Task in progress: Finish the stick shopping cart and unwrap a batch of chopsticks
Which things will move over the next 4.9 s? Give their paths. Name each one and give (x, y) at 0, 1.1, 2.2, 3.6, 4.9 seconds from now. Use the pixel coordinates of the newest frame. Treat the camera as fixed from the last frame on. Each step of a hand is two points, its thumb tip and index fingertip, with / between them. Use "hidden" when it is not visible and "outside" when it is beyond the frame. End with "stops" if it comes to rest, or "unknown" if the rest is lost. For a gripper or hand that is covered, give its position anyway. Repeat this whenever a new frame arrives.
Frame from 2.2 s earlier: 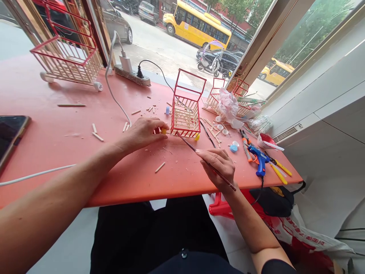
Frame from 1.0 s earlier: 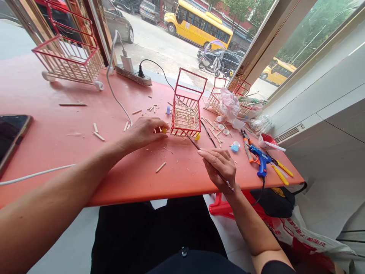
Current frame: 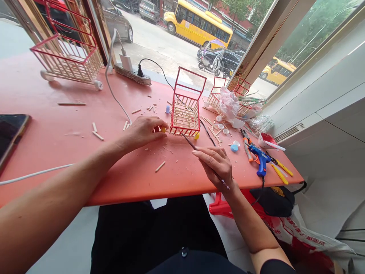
long thin paintbrush: (206, 161) (214, 162) (219, 154) (222, 156) (219, 157)
left hand: (166, 133)/(167, 132) (165, 133)/(166, 132) (158, 129)/(159, 126) stops
right hand: (201, 158)/(191, 153) (208, 158)/(198, 151) (211, 149)/(204, 149) (215, 151)/(207, 148) (212, 152)/(203, 149)

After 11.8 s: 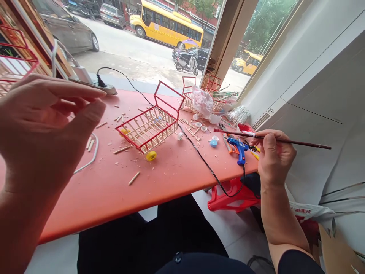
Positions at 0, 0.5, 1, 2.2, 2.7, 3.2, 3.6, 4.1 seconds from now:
long thin paintbrush: (272, 139) (270, 139) (268, 119) (280, 128) (273, 124) (193, 153) (188, 154) (192, 150)
right hand: (268, 133)/(256, 136) (266, 132)/(254, 135) (261, 120)/(258, 123) (272, 129)/(268, 130) (266, 121)/(262, 121) (185, 150)/(177, 154) (180, 152)/(173, 155) (185, 148)/(178, 151)

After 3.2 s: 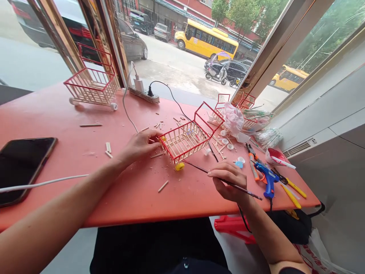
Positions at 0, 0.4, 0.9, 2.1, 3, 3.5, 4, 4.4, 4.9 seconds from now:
long thin paintbrush: (222, 180) (216, 179) (221, 176) (224, 181) (217, 180) (219, 180) (219, 182) (220, 182) (216, 184)
right hand: (214, 174)/(208, 178) (208, 174)/(203, 177) (213, 171)/(207, 174) (215, 177)/(209, 173) (208, 175)/(201, 176) (210, 175)/(203, 175) (211, 176)/(203, 177) (212, 176)/(204, 178) (208, 180)/(200, 182)

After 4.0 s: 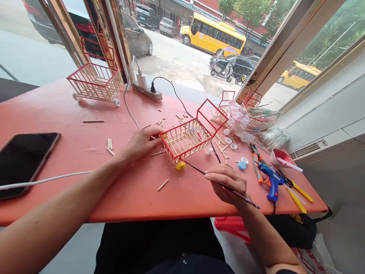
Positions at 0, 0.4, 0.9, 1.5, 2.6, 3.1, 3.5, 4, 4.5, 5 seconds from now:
long thin paintbrush: (220, 183) (221, 184) (217, 186) (220, 185) (221, 180) (230, 182) (226, 180) (226, 181) (229, 180) (231, 181)
right hand: (212, 177)/(204, 178) (213, 177)/(205, 179) (209, 181)/(201, 183) (213, 179)/(206, 181) (214, 174)/(206, 176) (222, 173)/(214, 175) (219, 173)/(211, 175) (219, 173)/(211, 176) (222, 173)/(213, 175) (223, 172)/(215, 174)

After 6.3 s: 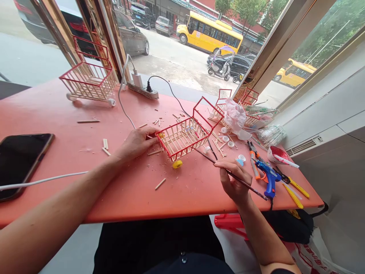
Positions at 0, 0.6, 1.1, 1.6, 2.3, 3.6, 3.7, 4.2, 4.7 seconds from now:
right hand: (222, 166)/(213, 166) (222, 168)/(214, 168) (219, 169)/(213, 170) (220, 173)/(215, 169) (218, 169)/(211, 166) (226, 169)/(217, 170) (224, 170)/(216, 171) (222, 170)/(215, 171) (219, 169)/(212, 170)

